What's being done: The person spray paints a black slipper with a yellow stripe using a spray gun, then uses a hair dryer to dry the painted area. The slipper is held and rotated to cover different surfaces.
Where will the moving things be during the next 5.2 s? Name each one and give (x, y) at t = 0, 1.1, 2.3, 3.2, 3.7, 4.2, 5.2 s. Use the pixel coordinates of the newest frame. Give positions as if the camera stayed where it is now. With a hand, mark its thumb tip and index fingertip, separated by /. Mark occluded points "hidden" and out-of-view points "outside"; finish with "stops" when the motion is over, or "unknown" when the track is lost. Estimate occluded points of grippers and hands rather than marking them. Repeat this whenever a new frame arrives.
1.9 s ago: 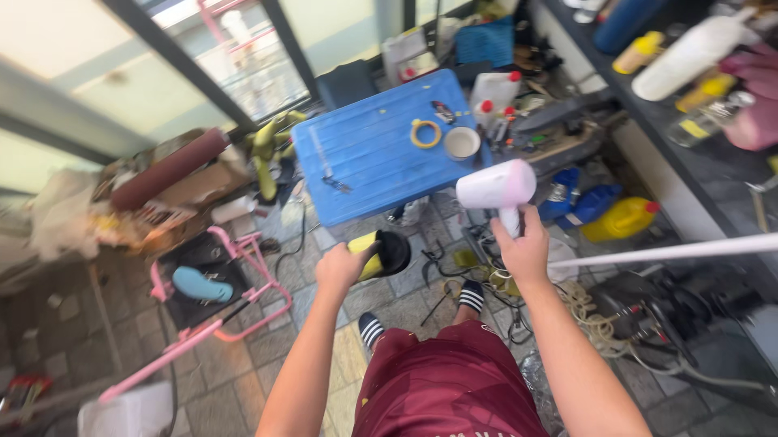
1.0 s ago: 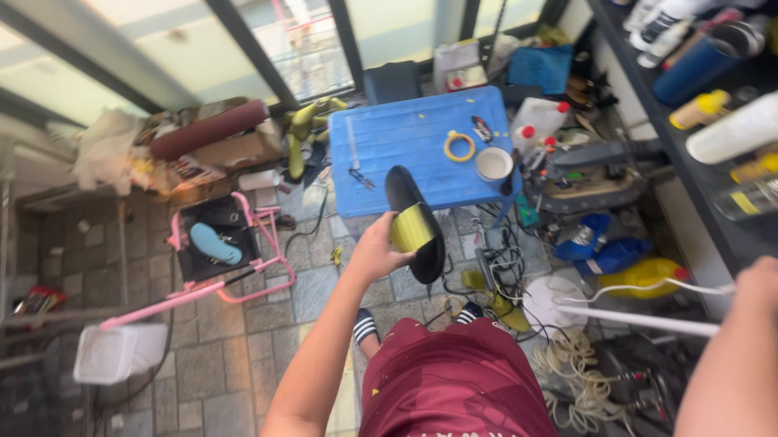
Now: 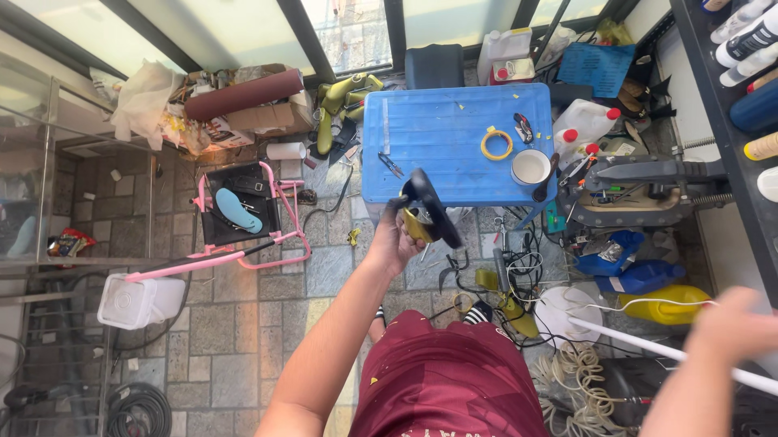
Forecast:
black slide slipper: (428, 211) (449, 230) (453, 240) (462, 225) (472, 224) (494, 225) (482, 237)
yellow masking tape piece: (417, 226) (441, 248) (447, 257) (448, 238) (460, 229) (489, 197) (468, 254)
left hand: (397, 198)/(421, 210) (415, 241)/(416, 228) (427, 243)/(428, 236) (455, 271)/(456, 261) (449, 279)/(457, 269) (440, 286)/(446, 277) (458, 238)/(466, 236)

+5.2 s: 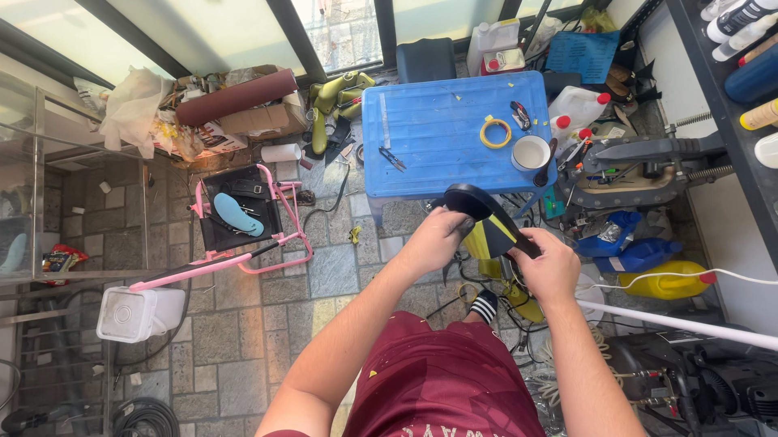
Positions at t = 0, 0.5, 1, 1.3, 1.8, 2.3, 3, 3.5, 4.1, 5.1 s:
black slide slipper: (489, 223) (490, 237) (490, 238) (484, 231) (490, 235) (486, 247) (484, 236) (485, 244) (484, 241) (480, 226)
yellow masking tape piece: (475, 242) (477, 255) (480, 256) (469, 240) (476, 199) (477, 209) (463, 205) (469, 199) (473, 195) (453, 219)
left hand: (467, 225)/(474, 223) (471, 241)/(477, 237) (472, 242)/(473, 234) (466, 232)/(463, 224) (468, 227)/(467, 209) (473, 224)/(477, 215) (444, 201)/(445, 199) (468, 223)/(468, 211) (468, 217)/(466, 211) (440, 195)/(441, 192)
right hand: (506, 249)/(521, 232) (515, 253)/(521, 235) (517, 254)/(522, 236) (499, 256)/(511, 242) (493, 249)/(502, 249) (488, 254)/(498, 256) (489, 255)/(500, 250) (486, 255)/(495, 254) (485, 248)/(493, 252) (494, 254)/(507, 240)

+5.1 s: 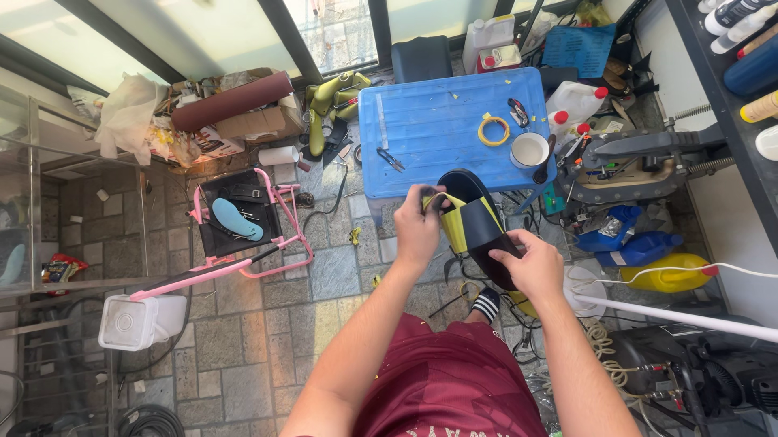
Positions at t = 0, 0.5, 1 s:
yellow masking tape piece: (451, 221) (447, 226) (463, 237)
left hand: (437, 197)/(438, 194) (418, 207)/(416, 204) (457, 215)/(461, 224)

